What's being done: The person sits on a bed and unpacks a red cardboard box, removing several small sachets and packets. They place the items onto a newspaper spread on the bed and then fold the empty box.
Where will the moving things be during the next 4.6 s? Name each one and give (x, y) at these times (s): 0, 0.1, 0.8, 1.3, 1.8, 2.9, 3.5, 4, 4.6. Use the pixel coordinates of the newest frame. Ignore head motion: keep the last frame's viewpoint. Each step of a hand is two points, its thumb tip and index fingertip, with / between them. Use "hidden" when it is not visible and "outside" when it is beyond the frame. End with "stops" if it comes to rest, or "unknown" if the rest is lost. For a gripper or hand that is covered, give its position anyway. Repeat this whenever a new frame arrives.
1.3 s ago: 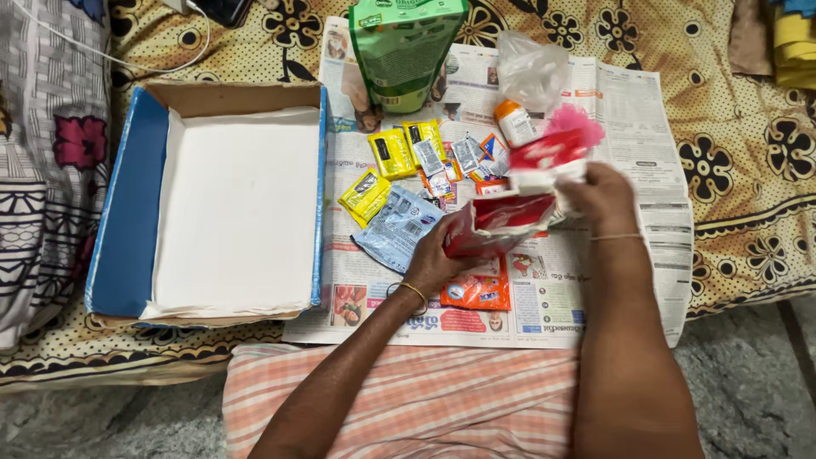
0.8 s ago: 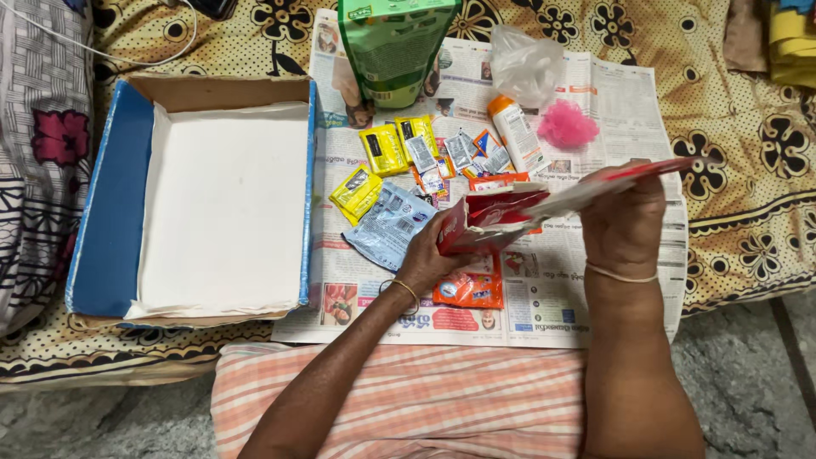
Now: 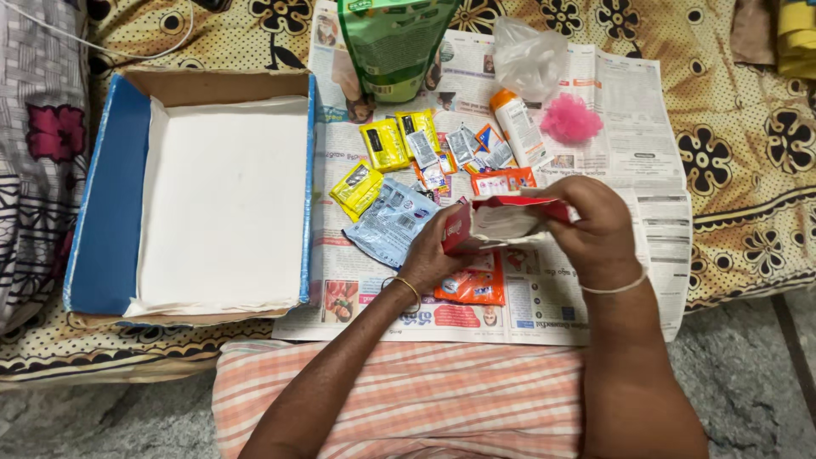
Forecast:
red cardboard box: (497, 227) (495, 227) (487, 232) (487, 242) (484, 239) (492, 223) (483, 229) (481, 218) (465, 206)
flat red and white pouch: (523, 209) (524, 212) (527, 227) (524, 251) (522, 252) (507, 206) (498, 218) (489, 206) (478, 180)
left hand: (482, 263)/(461, 205) (481, 264)/(461, 205) (486, 269)/(463, 208) (482, 270)/(471, 213) (484, 270)/(471, 212) (481, 259)/(463, 209) (468, 262)/(450, 200) (470, 257)/(441, 214) (463, 246)/(434, 194)
right hand: (543, 218)/(541, 198) (535, 215)/(544, 202) (539, 227)/(522, 201) (529, 243)/(518, 237) (543, 250)/(527, 235) (519, 236)/(534, 161) (501, 245)/(491, 210) (496, 253)/(487, 233) (478, 235)/(477, 194)

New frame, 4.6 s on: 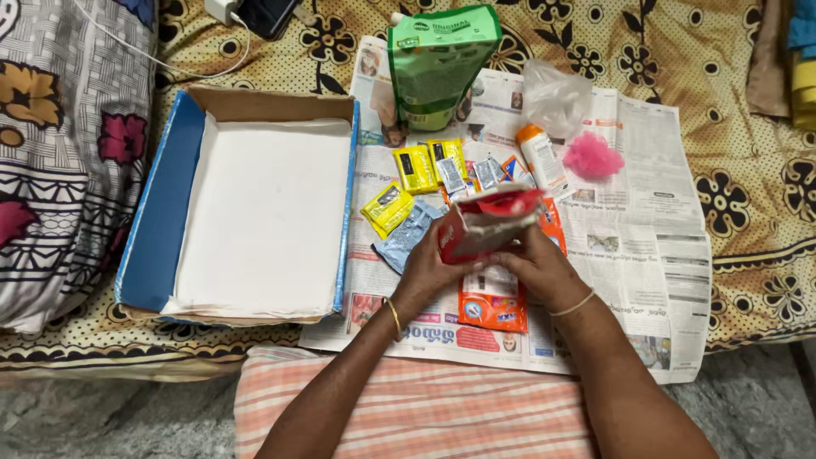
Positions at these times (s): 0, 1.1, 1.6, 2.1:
red cardboard box: (485, 231) (457, 235) (458, 232) (473, 212)
flat red and white pouch: (497, 207) (447, 181) (437, 180) (461, 128)
left hand: (481, 269)/(454, 218) (463, 248)/(460, 227) (456, 246)/(448, 229) (448, 237)/(441, 203)
right hand: (496, 258)/(496, 219) (468, 252)/(472, 213) (486, 227)/(492, 199) (549, 207)/(520, 184)

